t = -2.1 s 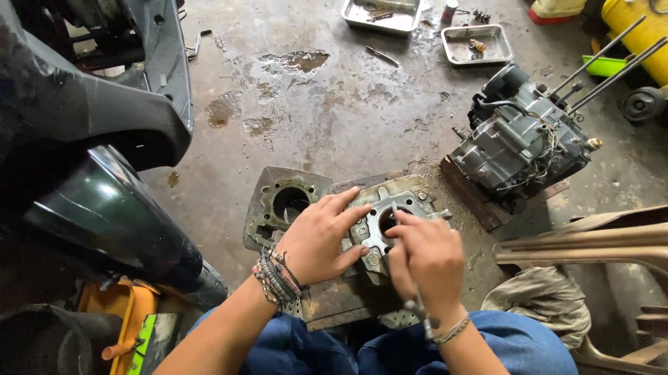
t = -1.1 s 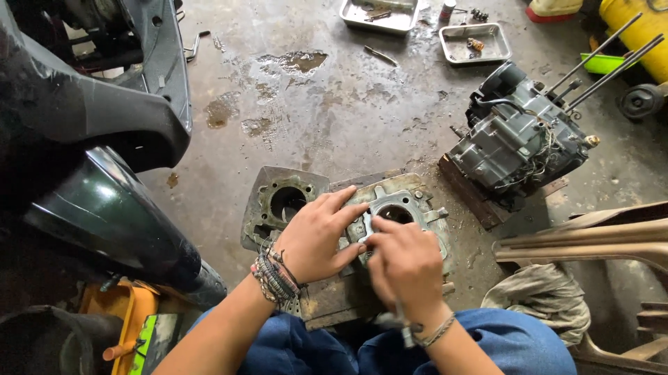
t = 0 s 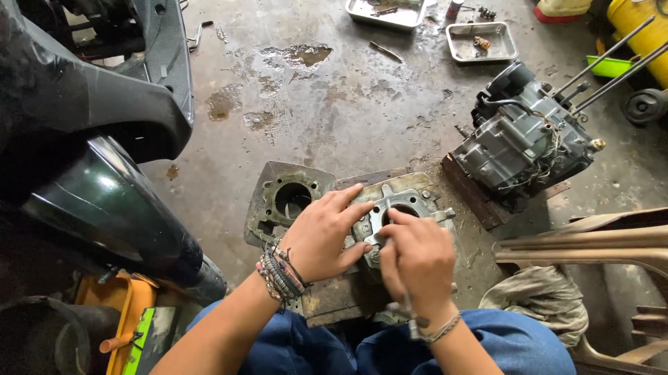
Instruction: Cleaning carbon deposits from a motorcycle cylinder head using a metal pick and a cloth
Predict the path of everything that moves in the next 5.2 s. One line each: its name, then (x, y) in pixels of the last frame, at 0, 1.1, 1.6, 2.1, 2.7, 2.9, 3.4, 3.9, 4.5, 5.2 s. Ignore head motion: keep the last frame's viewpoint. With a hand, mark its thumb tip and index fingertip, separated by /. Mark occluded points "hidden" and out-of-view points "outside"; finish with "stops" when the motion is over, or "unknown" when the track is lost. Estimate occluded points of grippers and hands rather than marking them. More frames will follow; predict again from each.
T-handle metal pick: (400, 275) (389, 283) (393, 283) (398, 282) (404, 280) (392, 284) (406, 278) (415, 272) (433, 264) (429, 267)
right hand: (386, 242)/(381, 233) (383, 247)/(377, 239) (385, 245)/(380, 238) (390, 244)/(385, 237) (388, 246)/(383, 237) (386, 247)/(380, 238) (398, 242)/(391, 232) (405, 238)/(397, 232) (415, 237)/(402, 232) (420, 238)/(406, 235)

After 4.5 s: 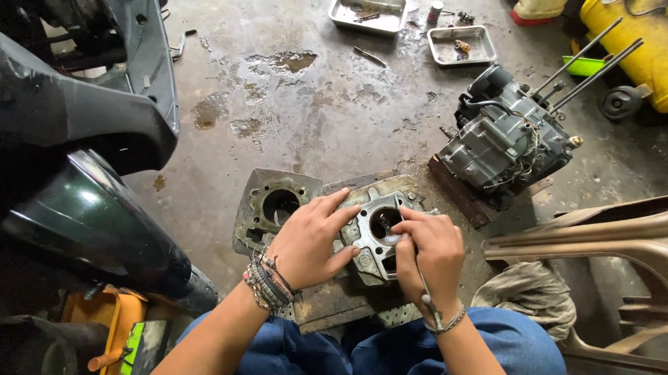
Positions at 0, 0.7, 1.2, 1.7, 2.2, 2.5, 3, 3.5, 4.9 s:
right hand: (401, 240)/(389, 235) (406, 240)/(393, 238) (409, 240)/(396, 237) (407, 231)/(395, 237) (412, 235)/(399, 243) stops

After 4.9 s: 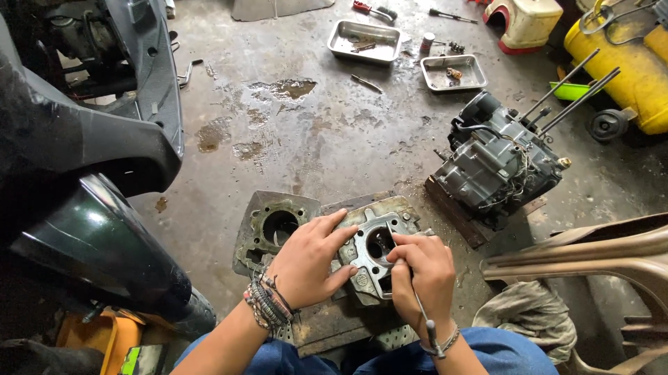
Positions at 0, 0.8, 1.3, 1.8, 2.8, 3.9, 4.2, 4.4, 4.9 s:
right hand: (406, 261)/(392, 259) (400, 264)/(389, 263) (392, 268)/(382, 268) (393, 267)/(384, 267) (386, 273)/(378, 272) (387, 266)/(378, 262) (390, 266)/(380, 262) (395, 262)/(384, 259) (401, 261)/(392, 259)

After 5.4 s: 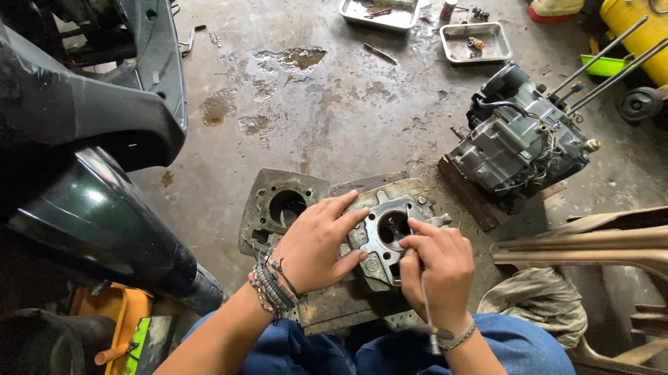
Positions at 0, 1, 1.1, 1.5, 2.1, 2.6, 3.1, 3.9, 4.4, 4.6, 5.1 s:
T-handle metal pick: (422, 280) (419, 283) (419, 282) (422, 286) (417, 285) (420, 288) (423, 286) (422, 285) (410, 288) (401, 293) (397, 296)
right hand: (412, 250)/(404, 245) (404, 252)/(395, 245) (406, 252)/(398, 244) (404, 251)/(394, 247) (405, 256)/(396, 248) (406, 257)/(397, 250) (407, 253)/(398, 248) (407, 255)/(400, 249) (396, 256)/(387, 251) (391, 263)/(383, 255) (390, 260)/(381, 254)

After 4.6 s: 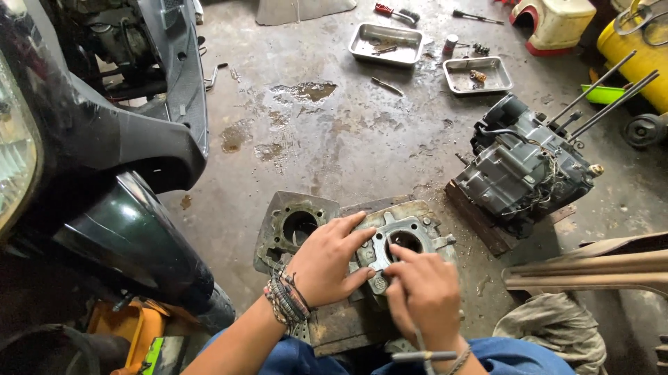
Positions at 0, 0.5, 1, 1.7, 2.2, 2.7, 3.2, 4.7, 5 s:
T-handle metal pick: (409, 306) (405, 309) (408, 305) (415, 302) (418, 294) (410, 306) (409, 303) (438, 292) (441, 289)
right hand: (398, 277)/(391, 269) (398, 274)/(389, 269) (399, 271)/(392, 267) (395, 275)/(387, 267) (400, 268)/(393, 260) (394, 269)/(386, 265) (393, 275)/(385, 268) (418, 260)/(407, 256) (422, 259)/(410, 254)

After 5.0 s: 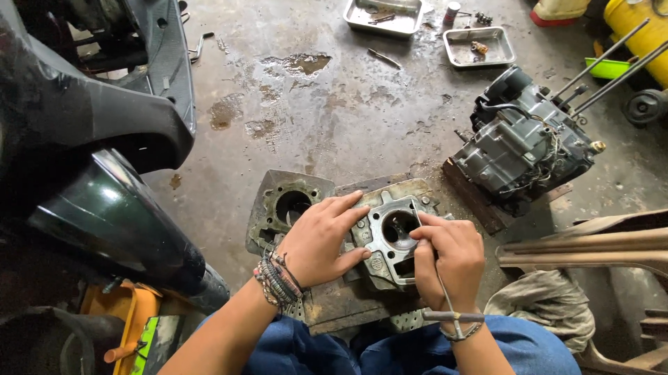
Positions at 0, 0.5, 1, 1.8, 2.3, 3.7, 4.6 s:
T-handle metal pick: (437, 273) (434, 276) (438, 274) (438, 278) (446, 277) (455, 267) (455, 266)
right hand: (418, 243)/(406, 238) (422, 242)/(411, 238) (428, 245)/(415, 240) (426, 249)/(419, 244) (431, 254)/(421, 247) (438, 240)/(424, 235) (438, 240)/(424, 236)

